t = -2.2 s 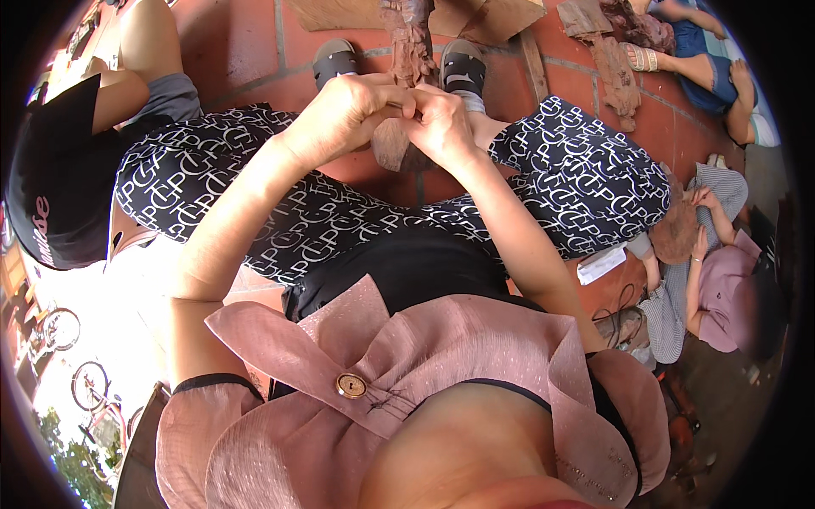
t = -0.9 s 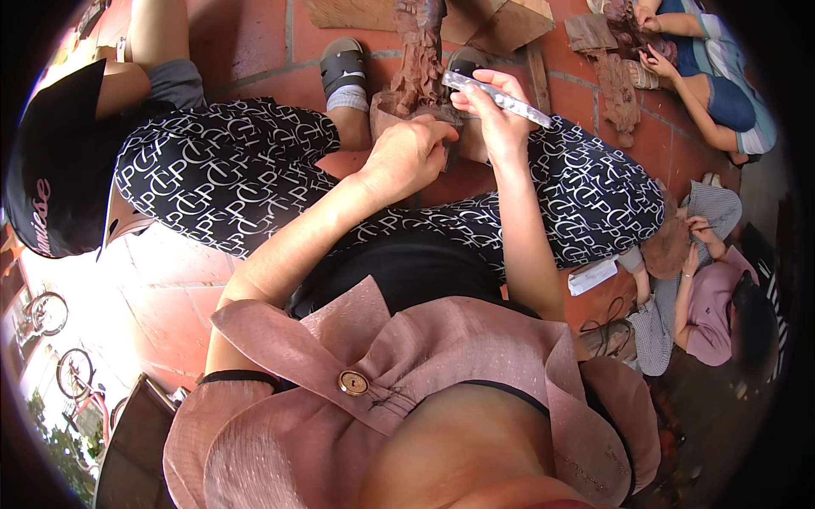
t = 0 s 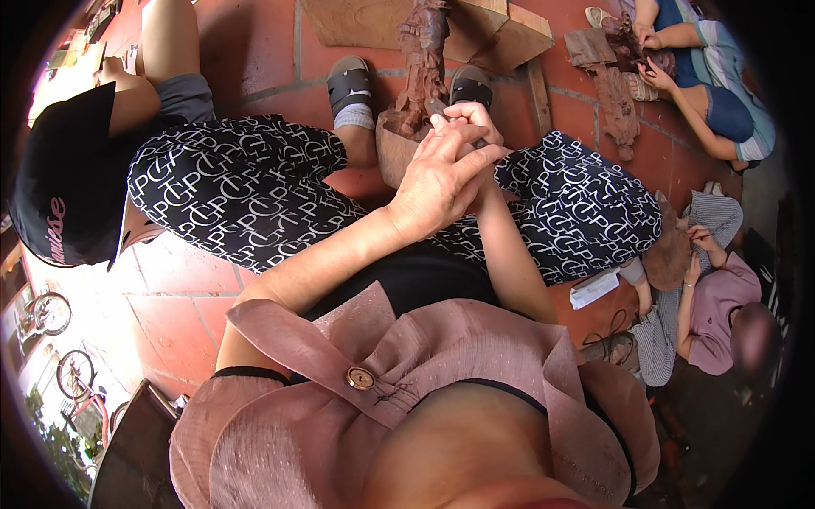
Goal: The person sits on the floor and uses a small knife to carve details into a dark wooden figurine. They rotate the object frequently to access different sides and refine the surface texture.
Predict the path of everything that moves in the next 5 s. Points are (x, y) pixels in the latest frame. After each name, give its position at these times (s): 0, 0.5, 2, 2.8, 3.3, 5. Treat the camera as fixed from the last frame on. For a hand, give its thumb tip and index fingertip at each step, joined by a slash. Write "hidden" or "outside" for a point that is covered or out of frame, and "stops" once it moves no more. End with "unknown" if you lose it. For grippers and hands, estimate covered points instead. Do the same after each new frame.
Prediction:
left hand: (472, 180)/(500, 151) (470, 164)/(490, 147) (474, 86)/(476, 72) (462, 70)/(449, 57) (464, 76)/(446, 62) unknown
right hand: (434, 118)/(451, 115) (433, 107)/(444, 107) (432, 104)/(441, 105) (421, 93)/(433, 87) (432, 90)/(439, 90) unknown

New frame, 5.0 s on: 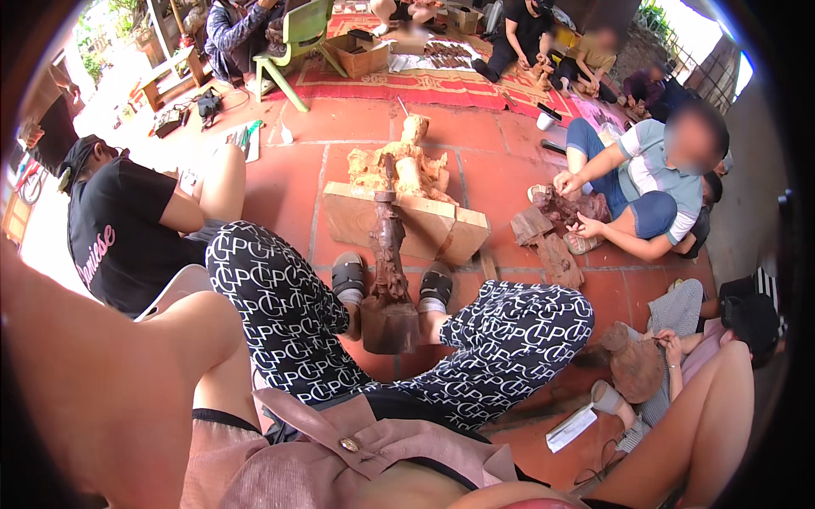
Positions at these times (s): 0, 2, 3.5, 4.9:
dark wooden figurine: (388, 270) (373, 269) (391, 270) (411, 268)
flat metal carving knife: hidden (713, 369) hidden (472, 211)
right hand: (613, 357)/(609, 320) (714, 422)/(728, 405) (413, 238)/(407, 257) (470, 187)/(452, 208)

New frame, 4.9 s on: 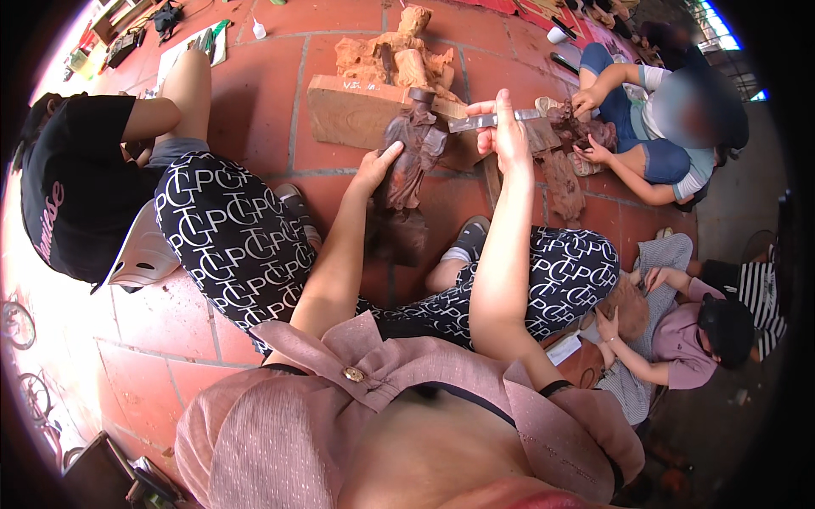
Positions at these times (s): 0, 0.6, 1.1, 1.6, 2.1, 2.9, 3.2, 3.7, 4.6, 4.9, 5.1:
dark wooden figurine: (407, 172) (417, 173) (419, 179) (424, 186) (422, 187) (418, 181) (419, 180) (418, 179) (423, 181) stops
flat metal carving knife: (494, 120) (463, 91) (442, 108) (465, 114) (456, 118) (464, 122) (459, 128) (456, 122) (460, 102) (469, 106) (454, 112)
left hand: (399, 144)/(400, 158) (414, 148)/(411, 153) (421, 159)/(411, 155) (432, 166)/(410, 145) (434, 163)/(417, 144) (427, 160)/(422, 150) (427, 160)/(422, 150) (427, 161)/(421, 149) (432, 160)/(419, 145) stops
right hand: (496, 93)/(469, 112) (436, 102)/(441, 98) (423, 119)/(430, 116) (429, 121)/(438, 124) (422, 128)/(432, 124) (430, 118)/(438, 122) (426, 126)/(430, 125) (427, 121)/(433, 118) (428, 110)/(437, 124) (433, 114)/(438, 112) (428, 130)/(432, 124)

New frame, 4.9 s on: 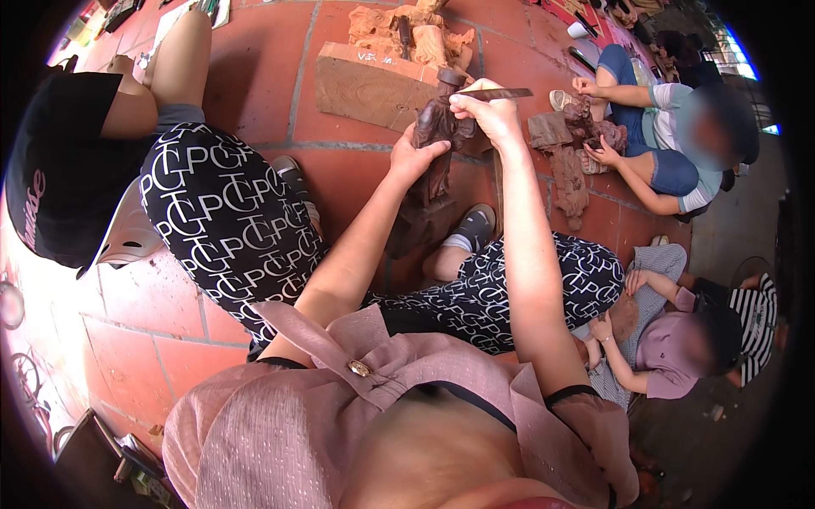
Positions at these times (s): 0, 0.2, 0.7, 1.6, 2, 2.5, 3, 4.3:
dark wooden figurine: (433, 163) (434, 168) (434, 170) (435, 170) (439, 168) (437, 173) (435, 166) (433, 186)
flat metal carving knife: (492, 93) (473, 96) (479, 87) (510, 94) (510, 71) (508, 68) (505, 66) hidden
left hand: (445, 144)/(428, 125) (444, 145)/(427, 126) (444, 145)/(424, 126) (448, 151)/(418, 121) (453, 154)/(413, 119) (449, 153)/(410, 121) (450, 158)/(413, 119) (434, 138)/(419, 110)
right hand: (452, 97)/(457, 95) (444, 113)/(448, 106) (447, 100)/(451, 99) (472, 89)/(478, 94) (472, 77)/(478, 74) (438, 90)/(446, 77) (464, 66)/(473, 70) (460, 141)/(481, 120)

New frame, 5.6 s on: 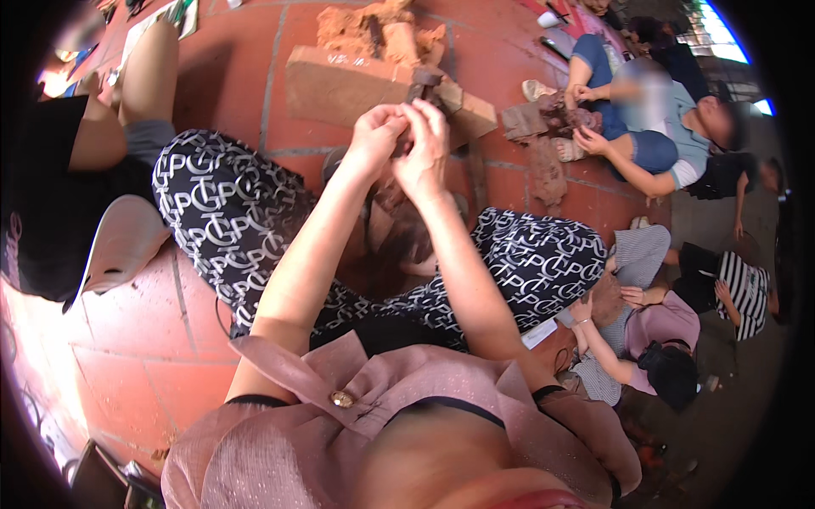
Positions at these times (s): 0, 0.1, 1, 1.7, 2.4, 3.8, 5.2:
dark wooden figurine: (400, 191) (400, 191) (400, 191) (400, 191) (400, 191) (400, 191) (415, 163)
flat metal carving knife: hidden hidden (401, 136) (396, 138) (397, 137) (412, 131) (449, 119)
left hand: (403, 117)/(411, 116) (401, 119)/(410, 120) (396, 122)/(405, 120) (400, 119)/(411, 114) (401, 118)/(413, 111) (409, 113)/(415, 107) (433, 160)/(396, 133)
right hand: (399, 144)/(403, 109) (400, 144)/(404, 112) (397, 148)/(404, 119) (404, 141)/(410, 115) (409, 136)/(411, 115) (415, 138)/(421, 113) (434, 109)/(437, 102)

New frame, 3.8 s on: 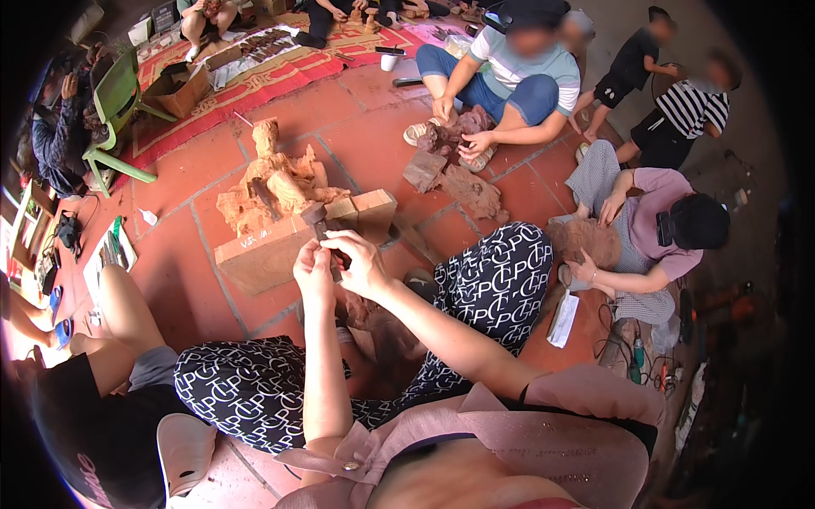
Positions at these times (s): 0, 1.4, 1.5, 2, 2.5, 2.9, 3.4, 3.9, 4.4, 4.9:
dark wooden figurine: (357, 299) (358, 276) stops
flat metal carving knife: (334, 260) (350, 233) (352, 238) (347, 238) (345, 244) (347, 241) (349, 238) (352, 234) (354, 223) (359, 219)
left hand: (323, 247)/(324, 239) (369, 264)/(331, 260) stops
right hand: (339, 263)/(328, 244) (335, 234)/(333, 227) (335, 235)/(333, 230) (335, 239)/(335, 235) (333, 241)/(334, 237) (332, 242)/(333, 237) (328, 237)/(330, 234) (337, 233)/(335, 227) (338, 229)/(338, 223) (349, 224)/(349, 218)

